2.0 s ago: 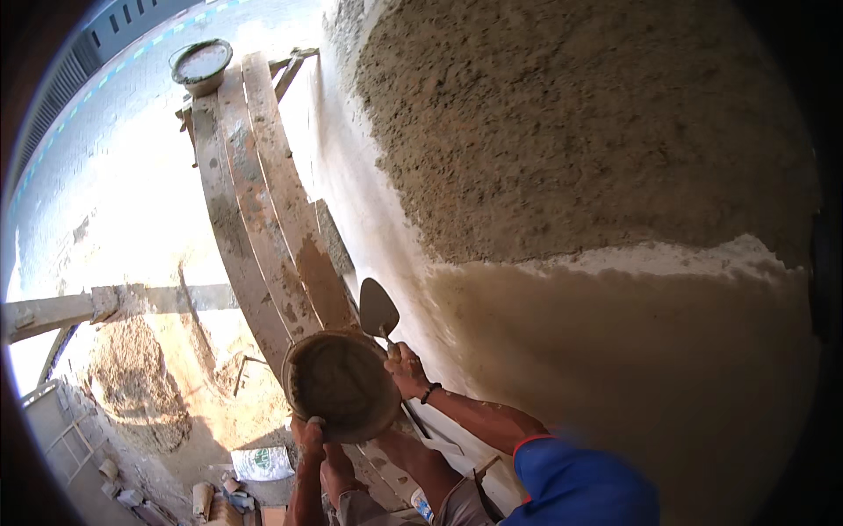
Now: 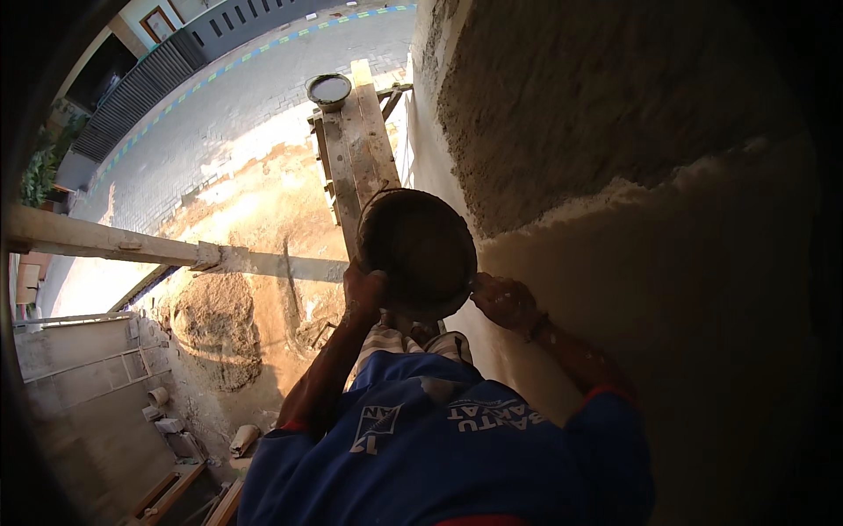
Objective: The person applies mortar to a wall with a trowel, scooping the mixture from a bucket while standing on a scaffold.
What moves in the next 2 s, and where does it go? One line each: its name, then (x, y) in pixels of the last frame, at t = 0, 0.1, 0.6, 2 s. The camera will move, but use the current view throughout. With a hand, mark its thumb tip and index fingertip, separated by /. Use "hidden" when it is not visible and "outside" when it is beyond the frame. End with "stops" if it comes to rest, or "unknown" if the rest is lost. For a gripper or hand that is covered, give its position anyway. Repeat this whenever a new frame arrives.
black mortar bucket: (416, 254) (408, 254) (381, 252) (416, 254)
metal trowel: hidden hidden (407, 254) (497, 231)
left hand: (380, 278)/(375, 256) (374, 280)/(368, 258) (350, 282)/(344, 257) (379, 271)/(373, 252)
right hand: (476, 292)/(476, 284) (475, 296)/(473, 286) (467, 283)/(462, 268) (551, 270)/(546, 240)

